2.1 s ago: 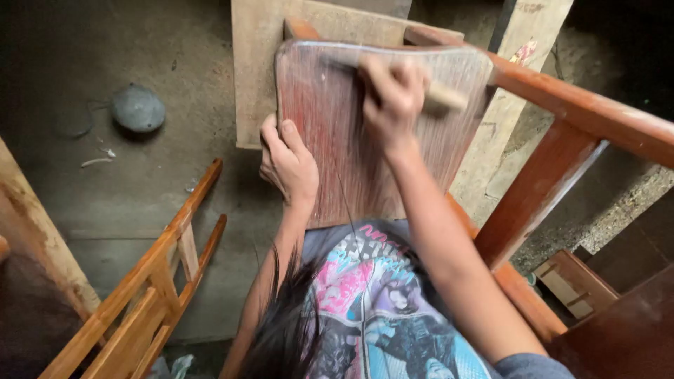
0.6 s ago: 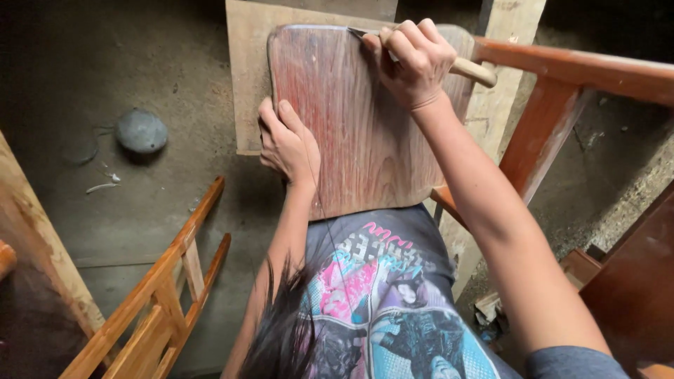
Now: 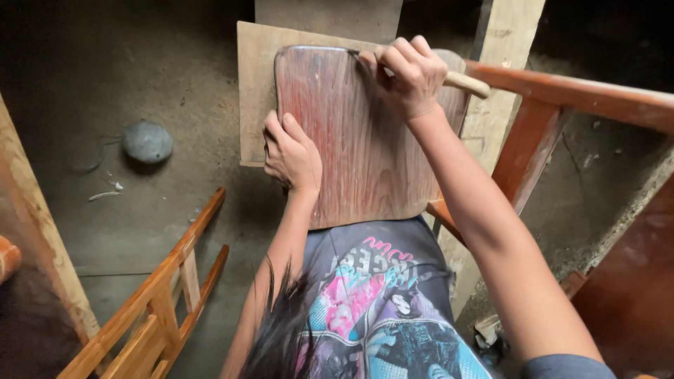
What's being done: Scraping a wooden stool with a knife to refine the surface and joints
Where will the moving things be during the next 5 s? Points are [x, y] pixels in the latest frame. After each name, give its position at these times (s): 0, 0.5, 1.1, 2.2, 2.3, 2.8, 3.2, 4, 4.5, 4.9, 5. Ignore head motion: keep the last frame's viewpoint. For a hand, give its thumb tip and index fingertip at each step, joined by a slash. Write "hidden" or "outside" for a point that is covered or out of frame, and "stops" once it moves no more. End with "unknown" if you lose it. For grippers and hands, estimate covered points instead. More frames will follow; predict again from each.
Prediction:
knife with wooden handle: [418, 71] [405, 115] [416, 79] [401, 93] [401, 67] [392, 85] [407, 72] [414, 80] [408, 82] [410, 74] [408, 69]
right hand: [363, 50]/[383, 67] [361, 109]/[371, 114] [363, 65]/[384, 79] [350, 71]/[373, 88] [352, 43]/[373, 63] [338, 79]/[358, 86] [355, 51]/[375, 66] [356, 70]/[377, 78] [356, 71]/[378, 83] [356, 61]/[379, 73] [358, 52]/[379, 67]

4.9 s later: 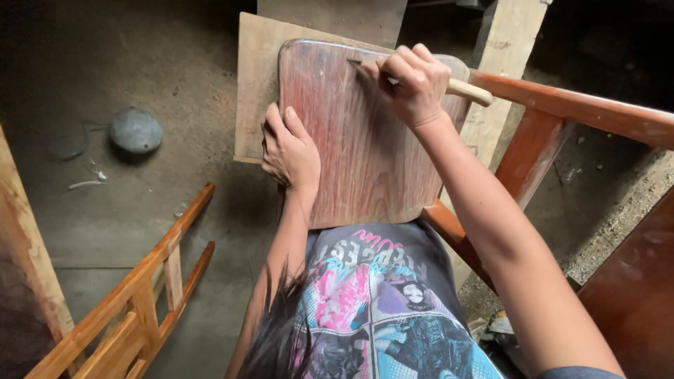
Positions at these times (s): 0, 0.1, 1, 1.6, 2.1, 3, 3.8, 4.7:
knife with wooden handle: [419, 79] [418, 74] [389, 136] [434, 127] [383, 129] [381, 115] [381, 111] [369, 131]
left hand: [290, 110]/[274, 105] [290, 110]/[274, 105] [353, 122]/[344, 93] [321, 78]/[308, 53] [353, 118]/[304, 32] [371, 102]/[335, 37] [379, 97]/[344, 43] [351, 123]/[335, 30]
right hand: [366, 61]/[388, 76] [368, 53]/[388, 70] [405, 159]/[417, 146] [425, 145]/[442, 136] [399, 157]/[390, 137] [392, 149]/[385, 123] [391, 143]/[385, 119] [387, 161]/[376, 139]

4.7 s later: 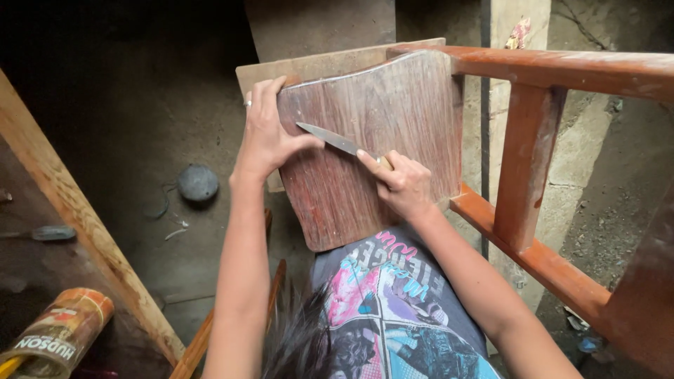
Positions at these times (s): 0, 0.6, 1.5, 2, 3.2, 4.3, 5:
knife with wooden handle: [353, 149] [351, 107] [337, 81] [340, 101] [341, 107] [351, 102] [339, 80]
left hand: [326, 151]/[284, 77] [321, 83]/[281, 90] [286, 77]/[280, 81] [306, 104]/[301, 106] [304, 105]/[303, 110] [315, 98]/[314, 103] [298, 82]/[293, 82]
right hand: [380, 171]/[359, 156] [385, 136]/[360, 110] [328, 79]/[351, 75] [339, 94]/[353, 97] [341, 102]/[361, 109] [351, 100]/[369, 102] [332, 81]/[355, 84]

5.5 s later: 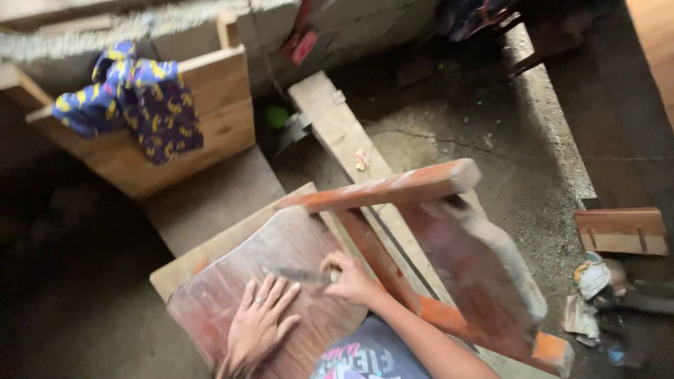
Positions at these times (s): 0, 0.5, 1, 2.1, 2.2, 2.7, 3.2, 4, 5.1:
knife with wooden handle: [314, 277] [366, 269] [335, 192] [281, 245] [276, 237] [275, 251] [281, 265] [252, 240] [271, 250]
wooden chair with scraped seat: [290, 290] [309, 287] [282, 258] [304, 267] [303, 268] [310, 264] stops
right hand: [313, 291]/[323, 272] [386, 273]/[388, 269] [339, 197]/[360, 199] [284, 250]/[297, 243] [279, 239]/[291, 232] [282, 253]/[296, 245] [287, 262]/[295, 255] [284, 226]/[297, 229] [305, 236]/[314, 228]

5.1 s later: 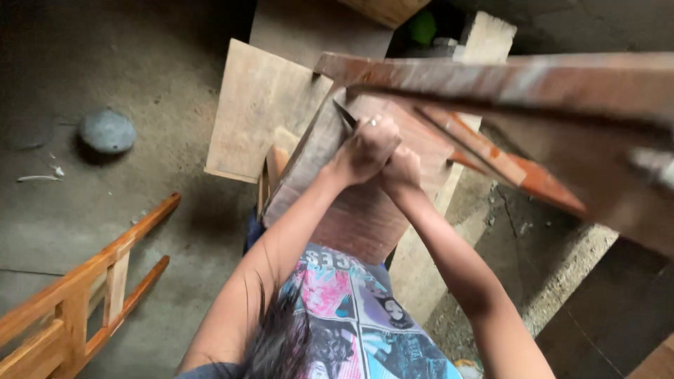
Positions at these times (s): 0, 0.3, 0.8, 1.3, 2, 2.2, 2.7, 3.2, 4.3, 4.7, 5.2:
knife with wooden handle: [360, 131] [376, 110] [400, 122] [381, 127] [334, 141] [333, 151] [343, 120] [341, 136] [365, 110] [361, 124] [360, 120]
wooden chair with scraped seat: [363, 177] [363, 177] [350, 175] [343, 183] [350, 179] stops
left hand: [407, 138]/[399, 129] [413, 134]/[408, 134] [277, 197]/[263, 195] [268, 219]/[257, 219] [384, 140]/[377, 133] [380, 150]/[374, 145] [387, 130]/[383, 123] [381, 137]/[383, 131] [399, 127]/[390, 125] [401, 132]/[388, 133] [396, 144]/[385, 140]
right hand: [390, 149]/[400, 152] [387, 147]/[399, 149] [391, 144]/[410, 141] [367, 138]/[392, 138] [349, 133]/[360, 125] [351, 135]/[362, 129] [350, 129]/[357, 127] [351, 142]/[358, 143] [387, 142]/[399, 133] [383, 140]/[392, 130] [384, 144]/[388, 136]

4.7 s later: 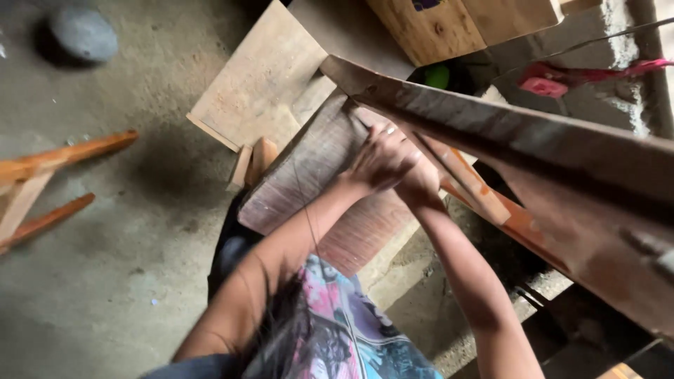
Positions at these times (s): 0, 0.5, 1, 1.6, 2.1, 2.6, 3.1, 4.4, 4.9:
knife with wooden handle: [377, 137] [375, 133] [373, 132] [347, 130] [352, 129] [344, 160] [307, 191] [358, 183] [346, 174]
left hand: [419, 157]/[403, 154] [411, 166]/[400, 159] [397, 173]/[395, 162] [396, 167]/[377, 146] [393, 165]/[375, 157] [378, 177]/[369, 172] [352, 210]/[336, 203] [382, 182]/[373, 188] [382, 181]/[375, 183]
right hand: [387, 161]/[398, 155] [382, 166]/[387, 160] [393, 154]/[393, 156] [377, 168]/[382, 154] [364, 173]/[378, 165] [363, 195]/[367, 192] [344, 217]/[353, 203] [377, 207]/[386, 205] [373, 201]/[378, 200]

